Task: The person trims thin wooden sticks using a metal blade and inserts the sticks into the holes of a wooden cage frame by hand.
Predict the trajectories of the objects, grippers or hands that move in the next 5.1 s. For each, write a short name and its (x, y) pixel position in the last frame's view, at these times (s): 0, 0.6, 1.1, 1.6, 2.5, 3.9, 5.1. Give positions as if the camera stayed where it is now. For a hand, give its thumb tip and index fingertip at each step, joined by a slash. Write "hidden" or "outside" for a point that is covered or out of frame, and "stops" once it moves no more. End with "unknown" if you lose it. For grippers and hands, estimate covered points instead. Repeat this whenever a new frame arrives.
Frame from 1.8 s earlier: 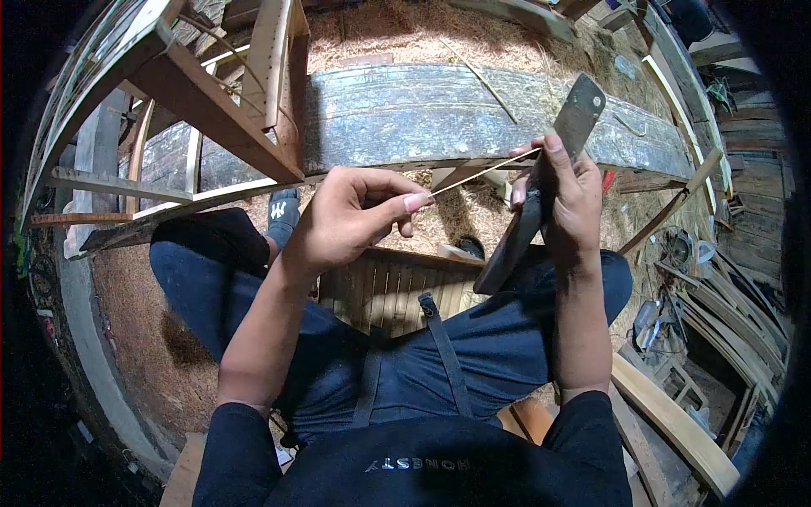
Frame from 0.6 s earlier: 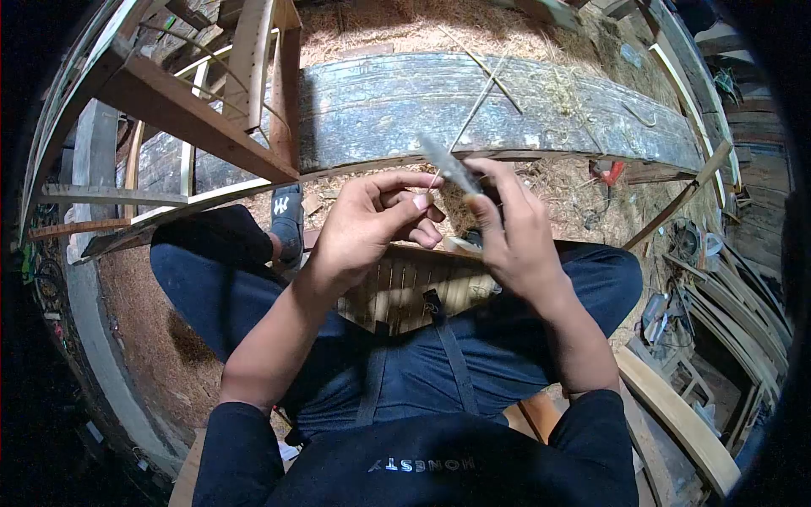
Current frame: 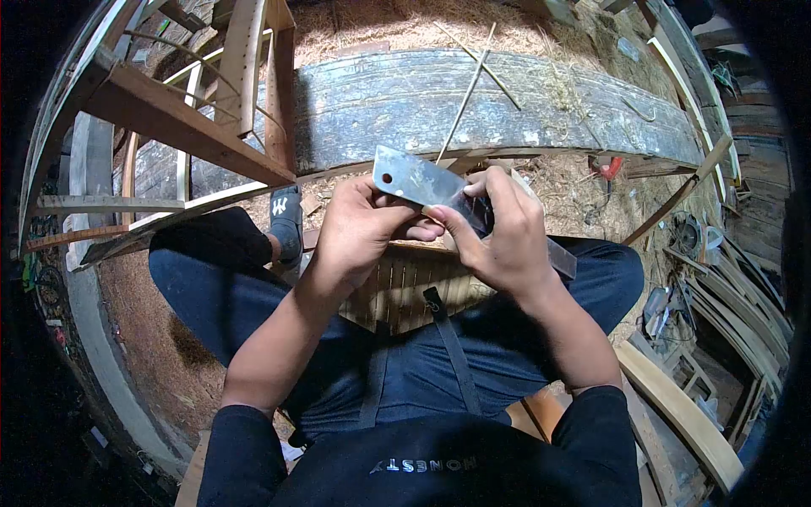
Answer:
metal cleaver blade: (469, 205) (479, 196) (478, 197) (485, 193) (486, 202) (493, 183) (495, 179)
thin wooden stick: (463, 108) (468, 120) (470, 122) (471, 126) (462, 141) (451, 155) (432, 188)
left hand: (420, 205)/(430, 192) (427, 206)/(436, 199) (418, 213)/(432, 209) (422, 210)/(435, 213) (409, 238)/(424, 231) (419, 236)/(418, 243) (399, 261)/(397, 269)
right hand: (438, 211)/(476, 187) (447, 199)/(489, 190) (444, 203)/(484, 191) (444, 197)/(488, 192) (450, 199)/(490, 188) (454, 179)/(497, 176) (456, 175)/(496, 173)

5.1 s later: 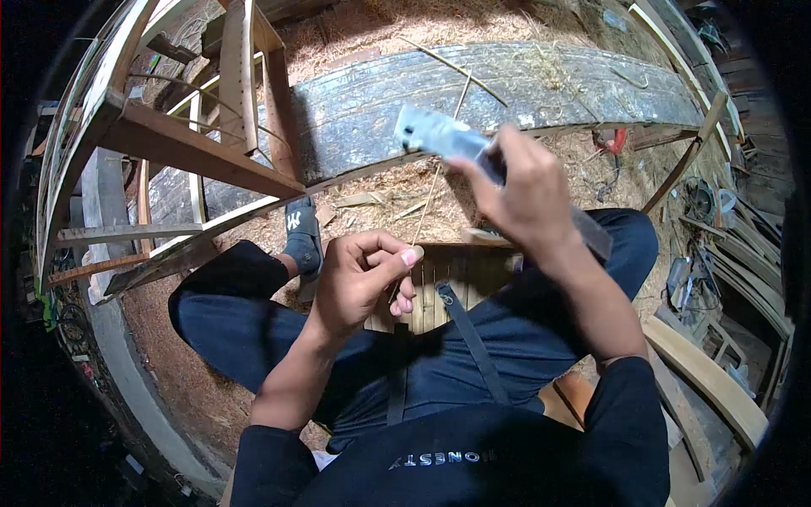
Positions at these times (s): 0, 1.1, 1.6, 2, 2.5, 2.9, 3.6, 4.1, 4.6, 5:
metal cleaver blade: (494, 165) (488, 155) (505, 122) (498, 128) (489, 144) (446, 206) (471, 191) (467, 194) (531, 121) (534, 157)
thin wooden stick: (435, 181) (423, 162) (441, 175) (431, 224) (421, 203) (427, 194) (437, 194) (440, 192) (440, 189) (451, 189)
left hand: (412, 255)/(412, 264) (419, 188)/(434, 203) (418, 209)/(430, 214) (453, 162)/(469, 168) (425, 207)/(438, 200) (415, 206)/(431, 199) (426, 197)/(436, 197) (428, 201)/(436, 196) (439, 201)/(438, 197) (449, 208)/(444, 205)
right hand: (456, 165)/(495, 159) (469, 154)/(496, 151) (508, 132)/(521, 127) (502, 139)/(511, 130) (492, 166)/(494, 152) (454, 208)/(460, 201) (483, 182)/(484, 178) (479, 196)/(483, 194) (531, 119)/(529, 114) (487, 140)/(485, 157)

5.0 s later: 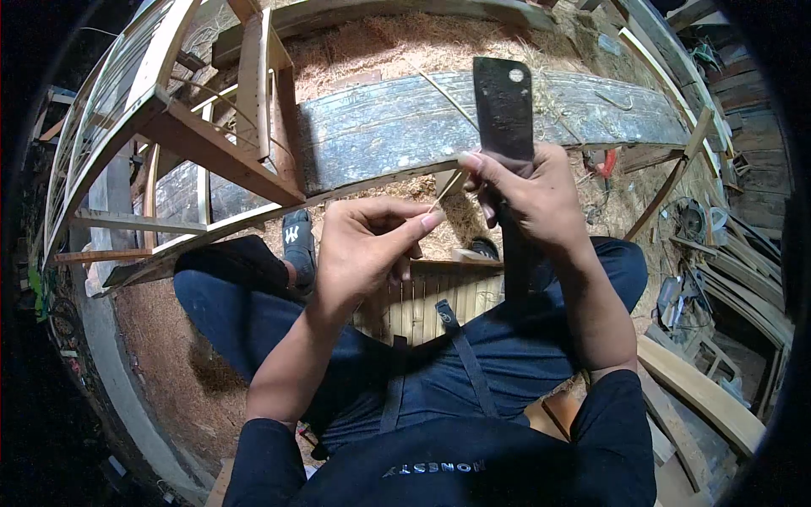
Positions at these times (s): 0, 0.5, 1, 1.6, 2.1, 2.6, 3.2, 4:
metal cleaver blade: (512, 174) (521, 169) (464, 206) (458, 214) (466, 208) (468, 204) (459, 214) (468, 206)
thin wooden stick: (437, 202) (444, 200) (442, 190) (445, 190) (446, 188) (449, 193) (448, 185) (458, 179)
left hand: (435, 219)/(431, 217) (427, 224)/(432, 220) (421, 220)/(430, 212) (417, 222)/(428, 212) (426, 220)/(434, 213) (423, 226)/(433, 215) (425, 224)/(433, 220) (420, 220)/(435, 215)
right hand: (469, 158)/(468, 174) (501, 135)/(491, 148) (472, 225)/(475, 213) (470, 225)/(475, 213) (475, 218)/(479, 207) (480, 212)/(482, 204) (472, 220)/(476, 211) (478, 210)/(481, 206)

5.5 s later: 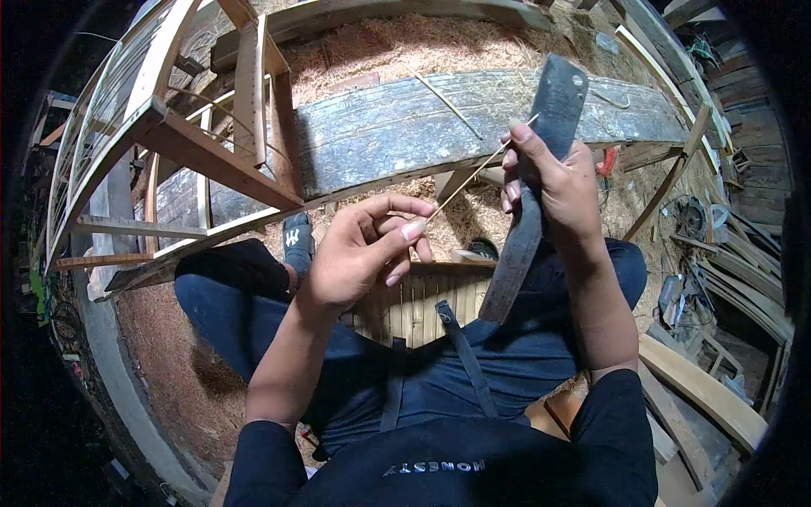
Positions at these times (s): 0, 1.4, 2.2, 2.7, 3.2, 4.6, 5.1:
metal cleaver blade: (532, 190) (571, 180) (589, 182) (498, 179) (449, 225) stops
thin wooden stick: (466, 181) (337, 191) (359, 284) (378, 280) (386, 302) stops
left hand: (419, 224)/(432, 212) (324, 175)/(342, 163) (371, 182)/(383, 161) (396, 197)/(405, 182) (400, 202)/(415, 197) (410, 216)/(413, 204) (413, 219)/(416, 206)
right hand: (520, 124)/(506, 146) (571, 114)/(563, 127) (610, 115)/(582, 103) (495, 187)/(479, 142) (432, 254)/(445, 204) stops

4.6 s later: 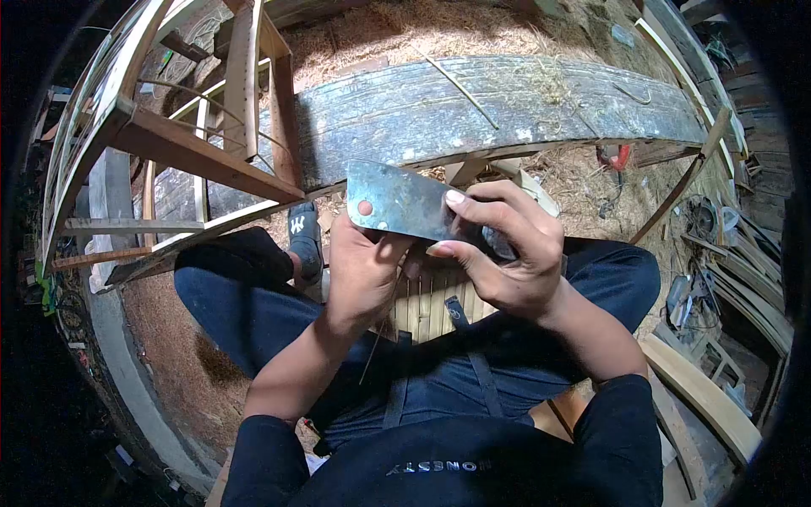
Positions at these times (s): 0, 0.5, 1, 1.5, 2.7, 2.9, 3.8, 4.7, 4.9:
left hand: (418, 214)/(422, 200) (422, 217)/(425, 203) (413, 221)/(422, 214) (414, 228)/(420, 216) (418, 221)/(430, 210) (422, 226)/(430, 217) (423, 229)/(431, 216) (424, 232)/(435, 216) (426, 239)/(436, 226)
right hand: (442, 251)/(454, 206) (445, 250)/(454, 207) (439, 260)/(451, 216) (443, 255)/(455, 213) (443, 255)/(457, 214) (440, 262)/(460, 229) (444, 248)/(466, 216) (443, 255)/(465, 227) (451, 242)/(474, 213)

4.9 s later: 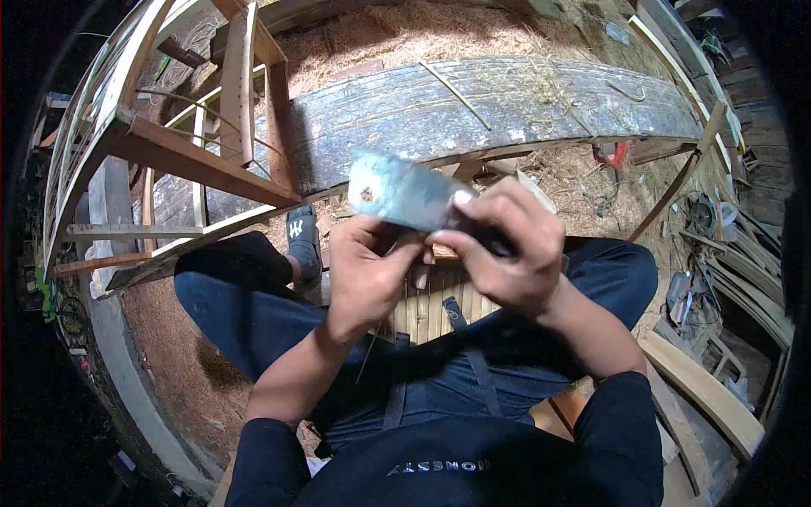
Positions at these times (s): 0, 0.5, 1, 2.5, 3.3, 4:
metal cleaver blade: (456, 210) (449, 227) (458, 209) (447, 230) (449, 230) (529, 192)
left hand: (420, 240)/(430, 227) (411, 241)/(424, 228) (419, 238)/(432, 223) (419, 243)/(429, 223) (417, 244)/(430, 226) (419, 211)/(434, 196)
right hand: (444, 242)/(466, 214) (434, 256)/(454, 225) (441, 240)/(464, 210) (435, 260)/(456, 228) (436, 258)/(456, 230) (548, 124)/(508, 153)

